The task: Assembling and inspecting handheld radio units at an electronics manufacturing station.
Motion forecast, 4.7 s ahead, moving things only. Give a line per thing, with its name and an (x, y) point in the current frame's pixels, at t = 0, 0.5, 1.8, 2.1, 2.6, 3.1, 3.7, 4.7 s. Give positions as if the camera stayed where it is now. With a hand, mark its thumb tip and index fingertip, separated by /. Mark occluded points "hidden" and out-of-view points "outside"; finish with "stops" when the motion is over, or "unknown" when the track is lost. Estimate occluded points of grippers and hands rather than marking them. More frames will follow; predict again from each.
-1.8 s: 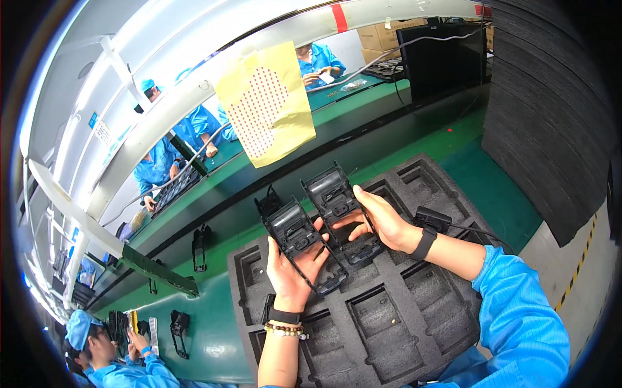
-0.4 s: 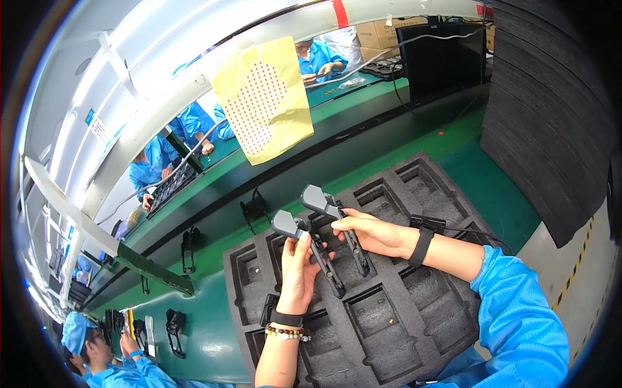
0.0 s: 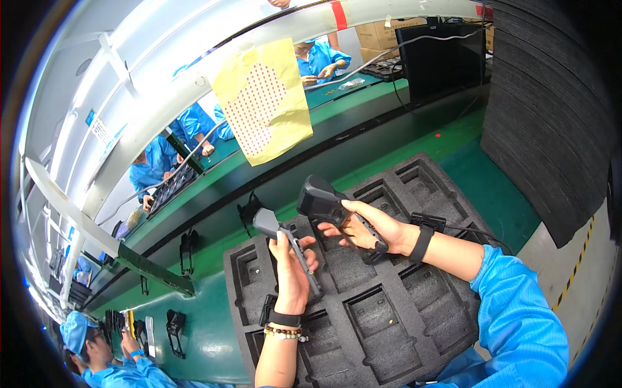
black radio housing frame: (286, 247) (295, 230) (295, 229) (295, 230) (304, 232) (296, 225) (304, 236) (297, 225)
black radio housing frame: (337, 213) (337, 203) (337, 199) (343, 197) (344, 198) (333, 195) (334, 206) (325, 205)
left hand: (283, 234)/(293, 230) (284, 236)/(286, 234) (272, 234)/(295, 220) (269, 235)/(297, 220) (304, 240)/(293, 224) (297, 226)/(292, 215) (298, 239)/(290, 229) (290, 234)/(294, 237)
right hand: (344, 202)/(324, 216) (352, 187)/(334, 198) (353, 185)/(338, 195) (355, 184)/(340, 199) (353, 187)/(335, 213) (333, 188)/(327, 207) (327, 210)/(318, 233) (322, 206)/(315, 228)

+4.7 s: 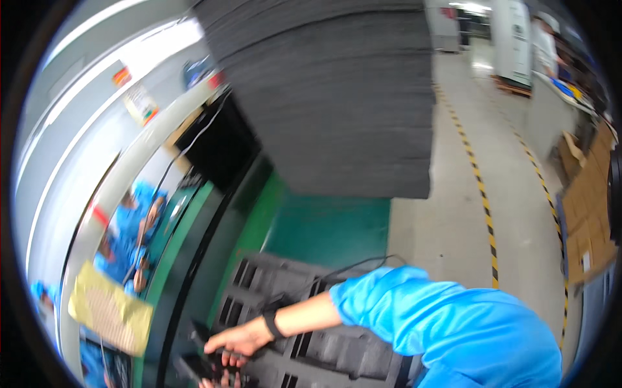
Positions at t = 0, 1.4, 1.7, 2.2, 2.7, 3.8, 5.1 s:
black radio housing frame: (202, 371) outside outside outside outside (165, 364) outside
black radio housing frame: (209, 342) (200, 359) (222, 385) (197, 339) (205, 344) (185, 282) (196, 294)
empty black foam tray: (292, 344) (292, 344) (292, 344) (292, 344) (292, 344) (292, 344) (290, 358)
left hand: (203, 381)/(209, 379) outside/(196, 373) outside/(195, 373) outside/(200, 369) (215, 380)/(212, 364) (176, 355)/(169, 352) outside
right hand: (206, 346)/(219, 361) (241, 371)/(195, 340) (250, 374)/(195, 362) (213, 350)/(203, 328) (216, 313)/(222, 333) (198, 273)/(198, 272) (353, 292)/(350, 269)

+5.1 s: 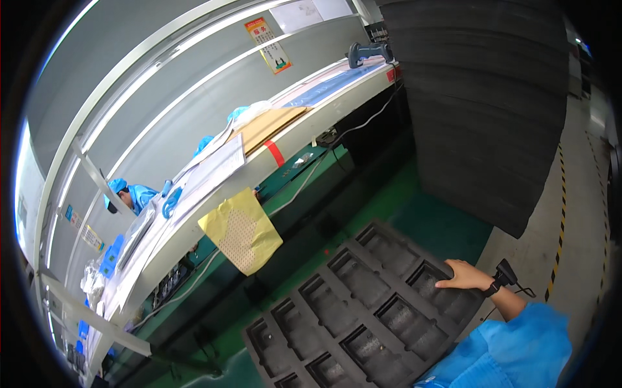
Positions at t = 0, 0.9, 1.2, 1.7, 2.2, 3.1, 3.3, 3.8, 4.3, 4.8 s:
empty black foam tray: (355, 320) (538, 227) (564, 264) (527, 289) (508, 301) (492, 294) (484, 295) stops
black foam tray of radio housings: hidden (441, 6) (441, 6) (441, 6) (441, 6) (441, 6) (441, 6) (441, 6) outside outside
left hand: outside (431, 327)/(441, 302) (452, 324)/(474, 317) (353, 327)/(355, 322) (311, 356)/(312, 352) (325, 345)/(325, 339) (327, 343)/(328, 336) (330, 344)/(331, 336) (332, 347)/(333, 342) (328, 341)/(327, 334)
right hand: (437, 285)/(440, 267) (555, 282)/(551, 273) (529, 330)/(527, 322) (498, 331)/(494, 337) (497, 314)/(493, 332) (473, 322)/(469, 325) (492, 294)/(490, 294) (533, 99)/(544, 88) (440, 17)/outside outside

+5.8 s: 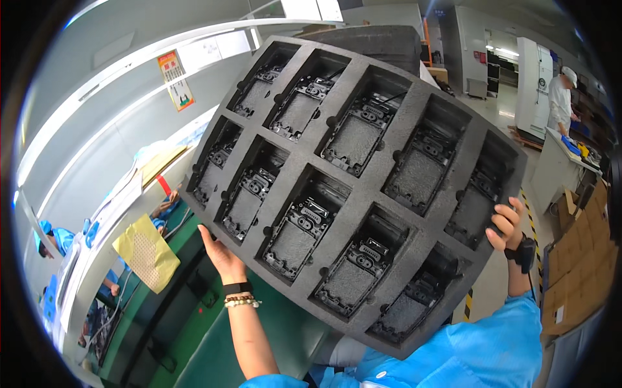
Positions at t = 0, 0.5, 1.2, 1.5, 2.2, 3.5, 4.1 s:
black foam tray of radio housings: (345, 184) (335, 234) (328, 318) (315, 339) (305, 338) (299, 345) (299, 345)
black radio housing frame: (258, 89) (258, 89) (258, 89) (258, 89) (258, 89) (218, 378) (216, 363)
left hand: (201, 226)/(218, 210) (240, 346)/(240, 325) outside outside outside (200, 382)/(195, 376) (200, 378)/(190, 368)
right hand: (489, 221)/(487, 232) (466, 198)/(473, 194) (405, 226)/(405, 212) (358, 232)/(349, 229) (327, 233)/(323, 230) (324, 242)/(309, 228) (309, 230)/(303, 229)

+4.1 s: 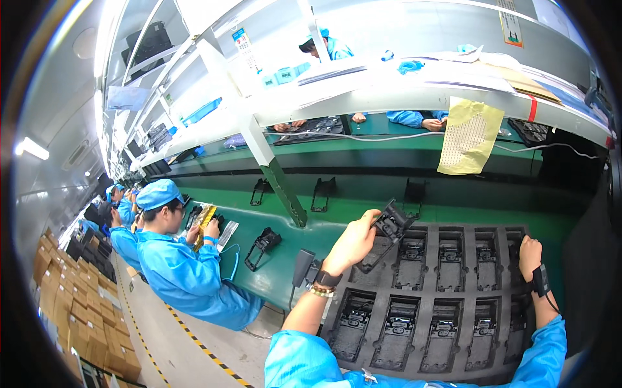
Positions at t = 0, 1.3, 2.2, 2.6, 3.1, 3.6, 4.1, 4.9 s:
black radio housing frame: (385, 233) (431, 229) (424, 235) (421, 234) (366, 212) (342, 223) (384, 214) (424, 234)
black radio housing frame: (517, 260) (466, 236) (467, 236) (460, 253) (454, 245) (452, 250) (455, 250) (460, 239)
left hand: (374, 227)/(377, 215) (436, 252)/(423, 220) (408, 223)/(435, 228) (406, 222)/(432, 223) (350, 201)/(375, 202) (324, 213)/(349, 210) (368, 206)/(395, 206) (411, 223)/(439, 230)
right hand: (529, 249)/(529, 242) (467, 239)/(468, 222) (483, 224)/(461, 223) (481, 233)/(455, 236) (461, 245)/(450, 246) (459, 247)/(448, 247) (461, 250)/(451, 250) (472, 234)/(460, 235)

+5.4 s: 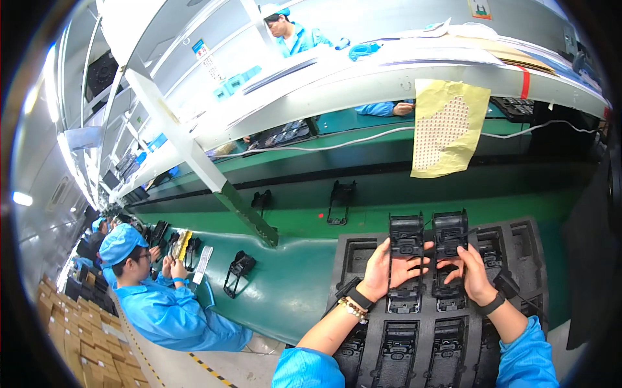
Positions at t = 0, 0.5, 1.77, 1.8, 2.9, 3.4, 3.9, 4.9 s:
black radio housing frame: (406, 252) (410, 255) (410, 257) (411, 257) (408, 256) (405, 254) (406, 248) (427, 258)
black radio housing frame: (450, 249) (452, 249) (446, 249) (447, 250) (443, 244) (441, 244) (447, 229) (445, 255)
left hand: (389, 236)/(422, 234) (394, 241)/(427, 237) (392, 242)/(424, 243) (392, 242)/(424, 243) (391, 240)/(423, 241) (385, 244)/(419, 243) (399, 248)/(416, 238) (434, 254)/(412, 235)
right hand: (461, 246)/(448, 245) (464, 244)/(451, 243) (456, 248)/(445, 248) (456, 248)/(445, 248) (461, 242)/(447, 247) (460, 244)/(447, 247) (463, 238)/(446, 238) (454, 254)/(441, 256)

